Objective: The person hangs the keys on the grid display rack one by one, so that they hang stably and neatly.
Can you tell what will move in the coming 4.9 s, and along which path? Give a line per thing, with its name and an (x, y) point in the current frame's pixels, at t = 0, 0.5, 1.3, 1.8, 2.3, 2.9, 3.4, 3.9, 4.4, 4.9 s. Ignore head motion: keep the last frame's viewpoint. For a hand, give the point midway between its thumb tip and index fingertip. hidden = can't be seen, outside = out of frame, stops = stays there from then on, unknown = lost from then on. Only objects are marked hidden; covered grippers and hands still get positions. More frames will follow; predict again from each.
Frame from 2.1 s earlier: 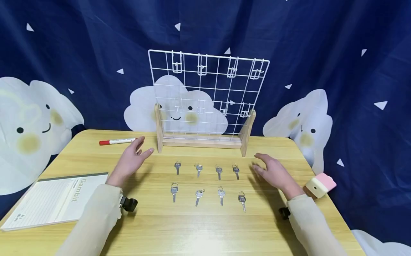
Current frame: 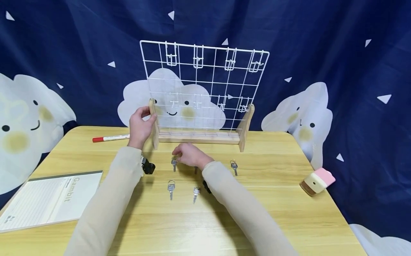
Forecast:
silver key with ring: (174, 164) (174, 164) (174, 165) (175, 161) (174, 151) (173, 135) (177, 126) (175, 105) (171, 92) (171, 80)
right hand: (173, 158) (173, 160) (174, 160) (174, 156) (173, 146) (172, 128) (175, 117) (174, 96) (170, 81) (171, 66)

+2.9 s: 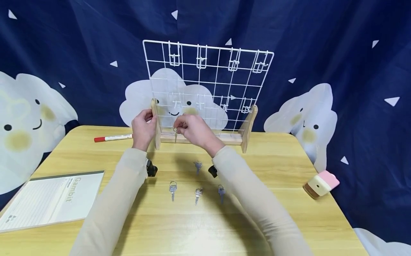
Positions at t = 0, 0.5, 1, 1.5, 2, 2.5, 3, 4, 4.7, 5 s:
silver key with ring: (175, 136) (179, 127) (177, 105) (174, 93) (174, 80) (175, 70) stops
right hand: (174, 129) (177, 118) (177, 96) (173, 82) (175, 66) (177, 56) (175, 55) (190, 94) (197, 136) (196, 147)

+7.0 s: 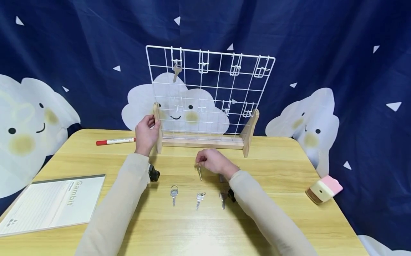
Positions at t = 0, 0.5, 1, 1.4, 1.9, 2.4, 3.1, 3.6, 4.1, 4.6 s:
silver key with ring: (199, 171) (201, 160) (202, 156) (202, 151) (201, 141) (204, 126) (202, 111) (204, 100) (202, 86) (202, 78)
right hand: (196, 165) (200, 155) (200, 150) (202, 144) (202, 133) (205, 118) (204, 102) (207, 88) (206, 74) (207, 66)

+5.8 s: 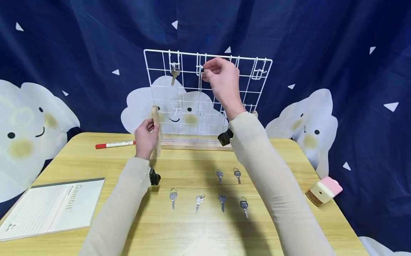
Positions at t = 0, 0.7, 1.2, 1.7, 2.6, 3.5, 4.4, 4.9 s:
silver key with ring: (220, 175) (220, 175) (220, 175) (220, 175) (220, 175) (221, 174) (220, 164) (222, 154)
right hand: (205, 69) (209, 108) (216, 144) (217, 164) (217, 169) (220, 166) (220, 158) (223, 148)

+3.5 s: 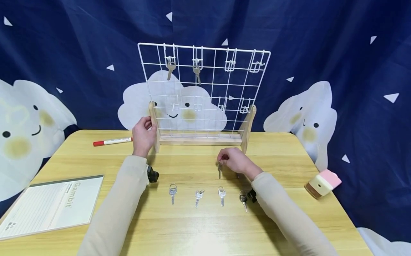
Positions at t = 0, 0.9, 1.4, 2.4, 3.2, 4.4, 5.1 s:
silver key with ring: (220, 170) (218, 160) (220, 150) (224, 133) (225, 119) (231, 88) (232, 75)
right hand: (219, 162) (219, 153) (222, 143) (226, 125) (229, 109) (237, 77) (239, 62)

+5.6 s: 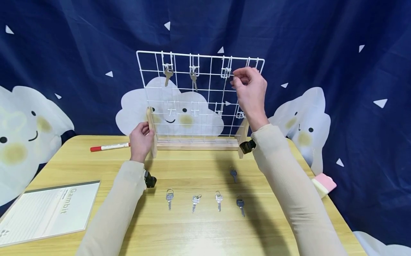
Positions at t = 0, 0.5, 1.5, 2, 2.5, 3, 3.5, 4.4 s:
right hand: (234, 74) (233, 93) (231, 149) (230, 163) (229, 167) (230, 168) (232, 168) (233, 162)

